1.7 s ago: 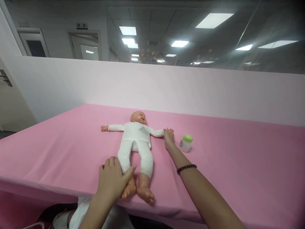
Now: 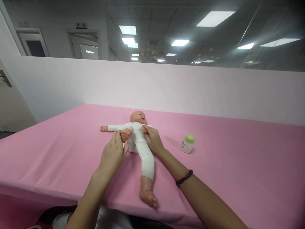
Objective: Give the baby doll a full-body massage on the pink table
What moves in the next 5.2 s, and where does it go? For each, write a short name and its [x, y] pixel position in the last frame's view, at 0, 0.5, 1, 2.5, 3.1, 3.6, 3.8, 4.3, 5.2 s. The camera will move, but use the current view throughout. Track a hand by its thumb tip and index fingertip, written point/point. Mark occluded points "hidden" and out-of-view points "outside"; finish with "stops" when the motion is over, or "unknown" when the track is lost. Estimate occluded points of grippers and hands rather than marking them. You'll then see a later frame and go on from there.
left hand: [126, 141]/[122, 135] [109, 146]/[105, 141] [103, 167]/[96, 169] [106, 178]/[100, 178] [130, 147]/[131, 148] [113, 170]/[107, 167] [107, 187]/[100, 180] [115, 158]/[109, 155] [112, 174]/[104, 171]
right hand: [144, 132]/[142, 126] [155, 124]/[156, 120] [165, 131]/[167, 127] [165, 130]/[165, 128] [144, 134]/[142, 128] [162, 124]/[165, 122] [167, 130]/[167, 127] [156, 124]/[161, 119] [163, 123]/[168, 121]

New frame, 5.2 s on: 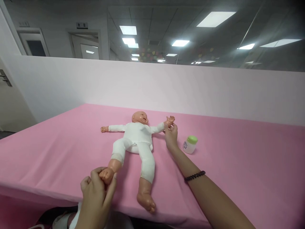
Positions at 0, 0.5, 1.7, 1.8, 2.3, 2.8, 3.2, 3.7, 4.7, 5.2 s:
left hand: [114, 176]/[105, 172] [111, 183]/[105, 180] [109, 177]/[101, 175] [109, 181]/[101, 179] [113, 173]/[105, 170] [129, 149]/[128, 149] [117, 165]/[110, 163] [110, 180]/[105, 179] [119, 161]/[113, 160] [114, 184]/[109, 185]
right hand: [165, 123]/[169, 122] [170, 131]/[172, 129] [168, 124]/[170, 124] [168, 127]/[169, 127] [164, 124]/[168, 122] [146, 135]/[142, 130] [161, 123]/[165, 119] [170, 129]/[171, 127] [155, 127]/[158, 120] [167, 133]/[167, 131]

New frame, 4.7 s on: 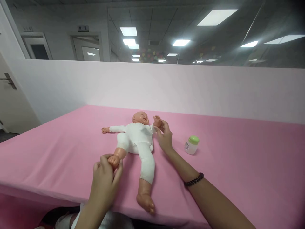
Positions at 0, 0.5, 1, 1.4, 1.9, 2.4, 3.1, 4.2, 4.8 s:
left hand: [120, 161]/[113, 160] [115, 185]/[110, 185] [105, 147]/[102, 150] [112, 132]/[107, 130] [113, 121]/[110, 120] [130, 133]/[135, 129] [108, 126]/[107, 127] [109, 124]/[109, 124] [122, 125]/[121, 121]
right hand: [156, 127]/[159, 120] [169, 133]/[168, 131] [158, 138]/[166, 133] [138, 197]/[150, 170] [166, 182]/[176, 170] [140, 149]/[141, 143] [163, 206]/[156, 196] [157, 192]/[152, 179] [139, 162]/[135, 152]

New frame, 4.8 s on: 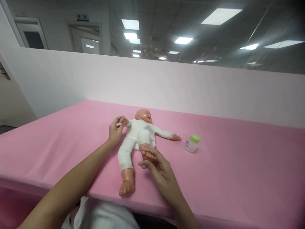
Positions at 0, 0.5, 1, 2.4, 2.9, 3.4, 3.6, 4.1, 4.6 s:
left hand: [125, 122]/[124, 117] [126, 123]/[127, 119] [109, 117]/[110, 122] [110, 122]/[110, 123] [128, 126]/[129, 122] [118, 120]/[117, 117] [111, 120]/[111, 121] [116, 119]/[115, 117] [134, 131]/[136, 128]
right hand: [146, 159]/[142, 149] [150, 157]/[146, 147] [163, 196]/[156, 188] [159, 191]/[153, 182] [143, 157]/[137, 151] [152, 167]/[146, 157] [161, 186]/[153, 176] [161, 181]/[153, 172] [141, 162]/[134, 154]

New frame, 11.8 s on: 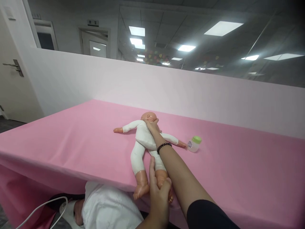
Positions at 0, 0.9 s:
left hand: [168, 176]/[150, 161] [166, 204]/[167, 187]
right hand: [143, 119]/[157, 119] [142, 131]/[146, 125]

